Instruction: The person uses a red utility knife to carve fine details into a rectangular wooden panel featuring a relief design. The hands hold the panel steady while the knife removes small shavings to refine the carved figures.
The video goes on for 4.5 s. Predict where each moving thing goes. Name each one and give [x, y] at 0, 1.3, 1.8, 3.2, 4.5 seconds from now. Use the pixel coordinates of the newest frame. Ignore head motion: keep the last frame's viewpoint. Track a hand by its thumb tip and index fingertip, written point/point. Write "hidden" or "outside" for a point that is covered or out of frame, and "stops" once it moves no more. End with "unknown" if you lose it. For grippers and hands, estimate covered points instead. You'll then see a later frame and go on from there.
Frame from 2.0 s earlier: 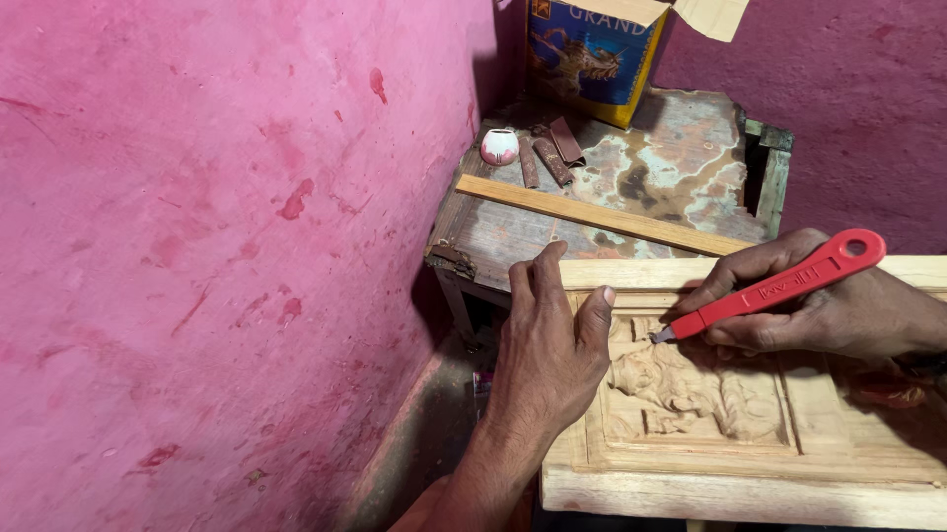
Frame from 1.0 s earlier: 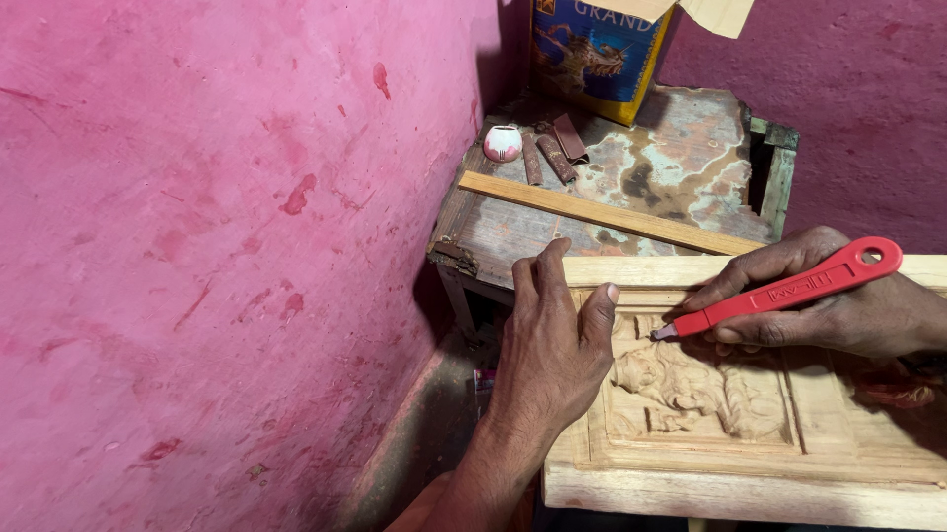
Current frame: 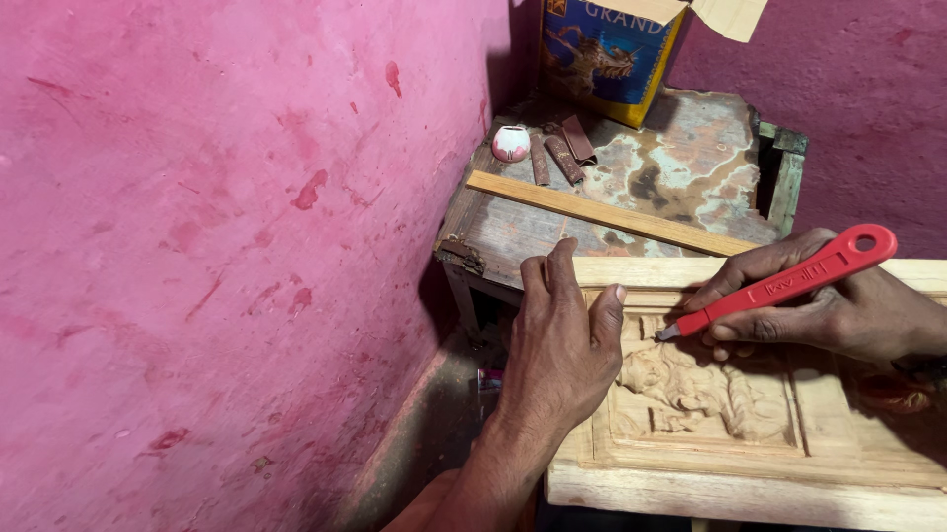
red utility knife: [781, 285] [639, 242] [856, 268] [828, 329] [791, 410]
carved wooden panel: [753, 393] [763, 400] [772, 392] [742, 383] [726, 390]
left hand: [617, 293]/[564, 244] [610, 296]/[561, 237] [638, 320]/[567, 236] [631, 324]/[563, 238] [630, 326]/[564, 241]
right hand: [731, 333]/[704, 311] [639, 305]/[662, 316] [792, 307]/[770, 299] [766, 318]/[749, 318] [784, 404]/[711, 362]

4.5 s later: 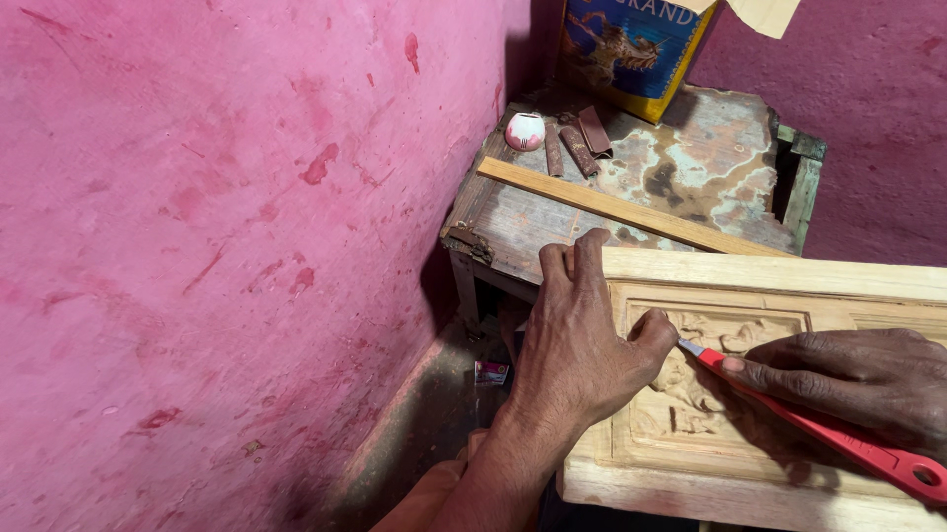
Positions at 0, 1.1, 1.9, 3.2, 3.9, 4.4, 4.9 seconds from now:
red utility knife: [814, 418] [827, 353] [831, 289] [850, 288] [840, 346] [830, 341] [830, 346]
carved wooden panel: [761, 395] [765, 397] [774, 395] stops
right hand: [805, 412]/[731, 364] [756, 360]/[733, 361] [766, 311]/[758, 313] [778, 291]/[761, 295] [782, 364]/[765, 350] [769, 351]/[745, 349] [764, 354]/[741, 343]

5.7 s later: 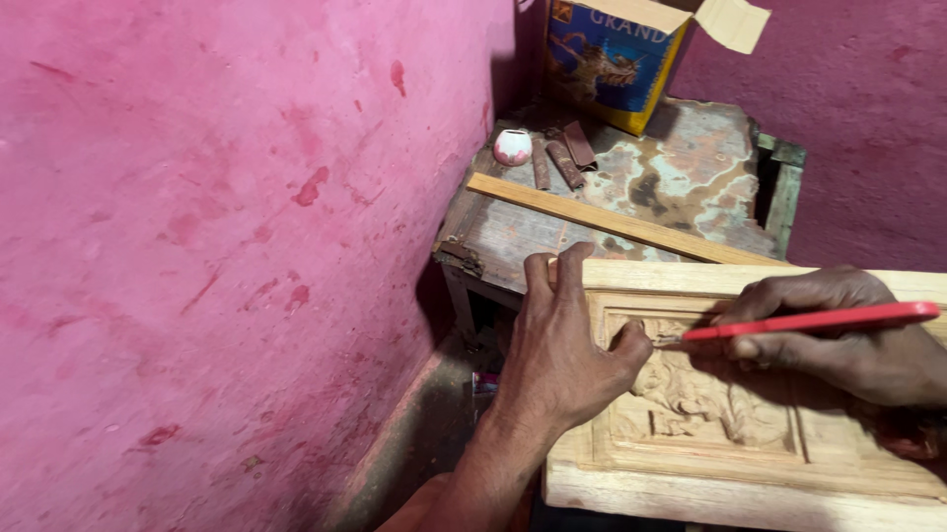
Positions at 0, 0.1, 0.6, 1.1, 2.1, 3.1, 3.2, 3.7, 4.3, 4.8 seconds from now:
red utility knife: [799, 322] [821, 308] [825, 316] [805, 318] [802, 318] [793, 303] [795, 303] [800, 323] [804, 341] [801, 321]
right hand: [746, 347]/[727, 337] [761, 322]/[730, 307] [771, 330]/[745, 320] [734, 346]/[726, 337] [726, 340]/[713, 332] [725, 340]/[717, 342] [728, 338]/[719, 340] [723, 351]/[710, 348] [713, 353]/[697, 346] [726, 350]/[699, 340]

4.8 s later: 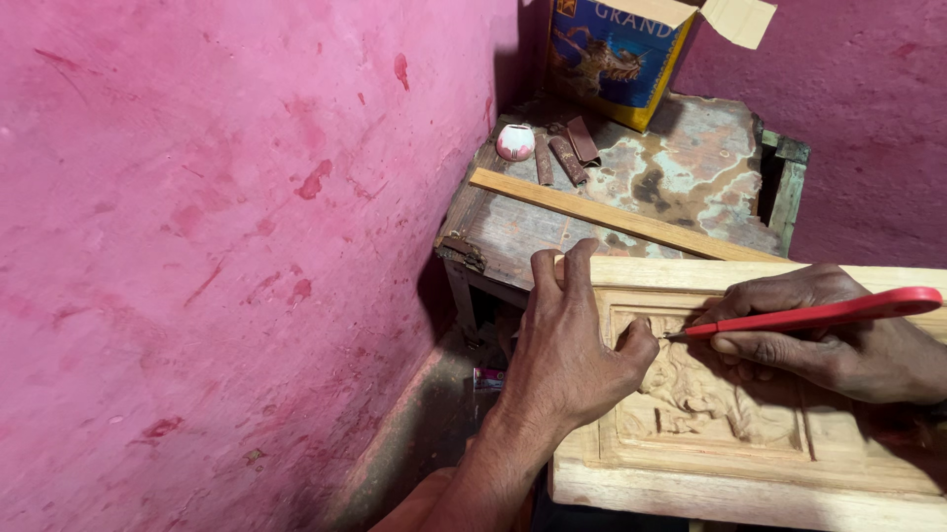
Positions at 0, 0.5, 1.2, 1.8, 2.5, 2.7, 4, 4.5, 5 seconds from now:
red utility knife: [806, 316] [808, 311] [808, 318] [801, 316] [805, 326] [816, 327] [775, 271] [851, 243] [840, 270]
carved wooden panel: [755, 395] [756, 395] [752, 394] [756, 396] [754, 395] [757, 395] [741, 392] [748, 376] [744, 341]
right hand: [731, 346]/[703, 336] [726, 343]/[705, 339] [727, 350]/[710, 342] [725, 350]/[703, 335] [723, 350]/[708, 341] [729, 341]/[723, 343] [714, 319]/[707, 323] [841, 217]/[824, 267] [808, 274]/[780, 255]

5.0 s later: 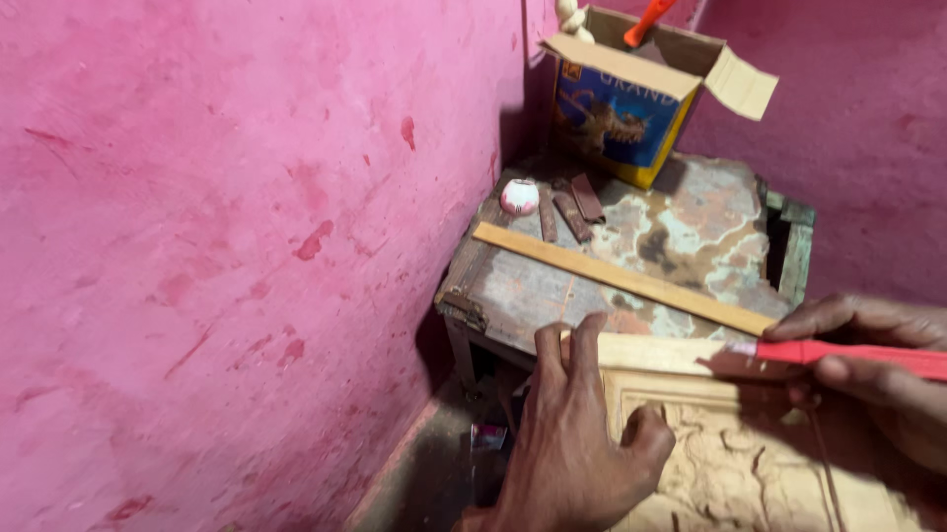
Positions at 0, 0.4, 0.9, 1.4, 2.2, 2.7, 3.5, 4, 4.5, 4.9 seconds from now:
red utility knife: [855, 358] [859, 371] [892, 414] [878, 420] [845, 421] [834, 401] [837, 454] [837, 416] [836, 418] [832, 454]
carved wooden panel: [762, 446] [768, 481] [789, 501] [785, 500] [775, 497] [767, 495] stops
right hand: [822, 360]/[791, 336] [804, 358]/[771, 358] [820, 386]/[765, 391] [796, 406]/[770, 400] [801, 411]/[756, 406] [758, 400]/[742, 412] [736, 448]/[731, 438] [764, 415]/[764, 417] [752, 412]/[738, 406] [747, 449]/[740, 436]

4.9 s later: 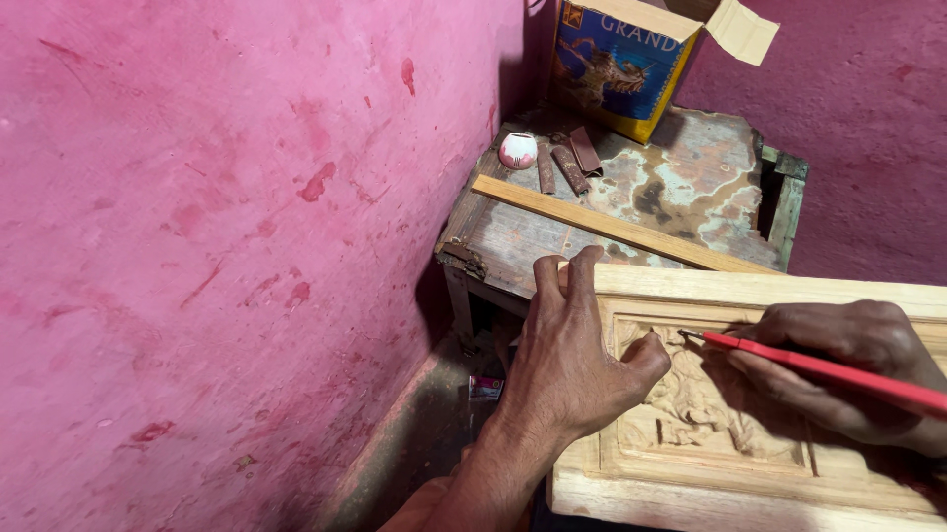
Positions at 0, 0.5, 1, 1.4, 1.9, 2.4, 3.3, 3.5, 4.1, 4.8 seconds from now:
red utility knife: [821, 368] [822, 358] [814, 371] [818, 366] [817, 369] [813, 373] [752, 335] [796, 348] [788, 340] [751, 332]
carved wooden panel: [755, 403] [751, 400] [748, 398] [750, 398] [746, 401] [745, 403] [684, 400] stops
left hand: [654, 347]/[587, 245] [653, 346]/[584, 241] [653, 345]/[586, 246] [655, 348]/[588, 247] [653, 346]/[585, 240] [654, 344]/[588, 239] [771, 397]/[687, 215] [742, 377]/[666, 221] [706, 323]/[643, 209] [777, 325]/[739, 204]
right hand: [740, 368]/[734, 356] [719, 361]/[732, 351] [723, 367]/[726, 357] [717, 356]/[724, 344] [719, 374]/[716, 367] [720, 365]/[721, 356] [730, 355]/[724, 347] [738, 354]/[732, 349] [758, 345]/[751, 351] [744, 348]/[737, 348]

